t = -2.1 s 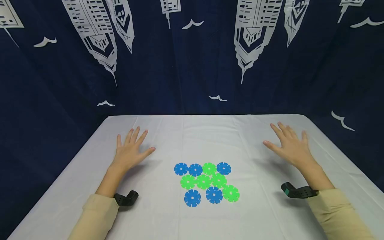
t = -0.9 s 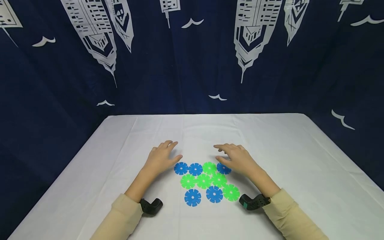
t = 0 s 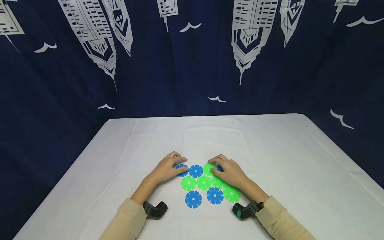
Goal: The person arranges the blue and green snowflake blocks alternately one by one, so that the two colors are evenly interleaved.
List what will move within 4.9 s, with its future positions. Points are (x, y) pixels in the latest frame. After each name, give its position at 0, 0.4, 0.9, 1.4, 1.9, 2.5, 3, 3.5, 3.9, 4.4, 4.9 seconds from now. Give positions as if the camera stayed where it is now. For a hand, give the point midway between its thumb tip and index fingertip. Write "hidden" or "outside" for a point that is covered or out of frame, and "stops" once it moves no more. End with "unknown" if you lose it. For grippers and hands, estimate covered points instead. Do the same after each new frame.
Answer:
blue snowflake block: (182, 171) (182, 170) (181, 170) (180, 165) (174, 160) (165, 156) stops
green snowflake block: (209, 169) (209, 169) (210, 170) (210, 170) (210, 168) (210, 167) (210, 167) (210, 167) (209, 166) (203, 160) (185, 159)
left hand: (191, 165) (189, 167) (188, 171) (187, 165) (181, 159) (171, 154) stops
right hand: (213, 166) (213, 167) (213, 169) (214, 171) (215, 169) (214, 166) (213, 165) (212, 165) (211, 162) (206, 156) (190, 155)

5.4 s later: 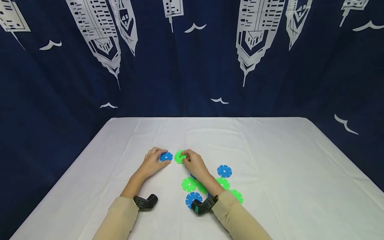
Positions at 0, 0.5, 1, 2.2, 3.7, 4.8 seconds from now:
blue snowflake block: (193, 175) hidden hidden hidden (197, 173) (194, 155)
right hand: (186, 157) (185, 161) (184, 161) (183, 160) (200, 174) (201, 153)

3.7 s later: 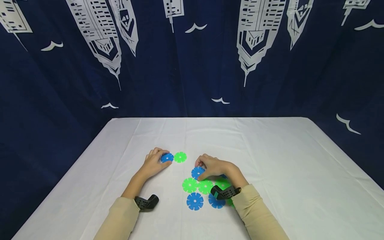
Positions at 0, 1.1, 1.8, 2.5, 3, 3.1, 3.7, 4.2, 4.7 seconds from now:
blue snowflake block: (198, 173) (195, 155) (193, 156) stops
right hand: (201, 174) (202, 153) (199, 158) (198, 159) (198, 159) (198, 159) (198, 159) (198, 159) (194, 152)

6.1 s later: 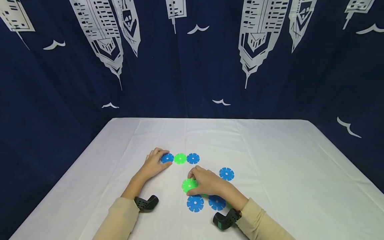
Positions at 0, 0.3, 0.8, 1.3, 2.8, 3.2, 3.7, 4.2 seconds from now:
green snowflake block: (190, 186) (190, 186) (187, 184) (193, 179) (208, 158) stops
right hand: (192, 187) (193, 187) (189, 184) (194, 176) (213, 160) stops

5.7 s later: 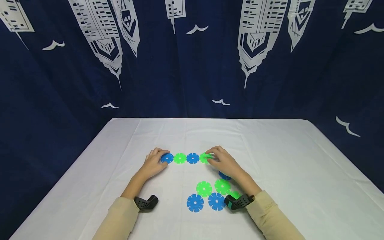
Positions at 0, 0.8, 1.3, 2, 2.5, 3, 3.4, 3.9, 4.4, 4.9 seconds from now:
blue snowflake block: (195, 203) (195, 203) (195, 203) (195, 203) (194, 204) (198, 201) (206, 178) (220, 157) stops
right hand: (210, 156) (210, 173) (202, 197) (200, 205) (196, 205) (198, 197) (210, 175) (225, 154) (229, 157) (225, 161)

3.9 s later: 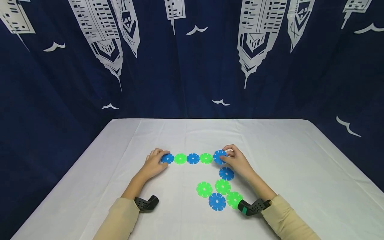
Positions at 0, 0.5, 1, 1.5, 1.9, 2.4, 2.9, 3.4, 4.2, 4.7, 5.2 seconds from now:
right hand: (225, 154) (230, 157) (225, 161) (224, 161) (224, 161) (227, 158) (218, 168) (207, 190) (206, 190) (203, 188) (204, 186)

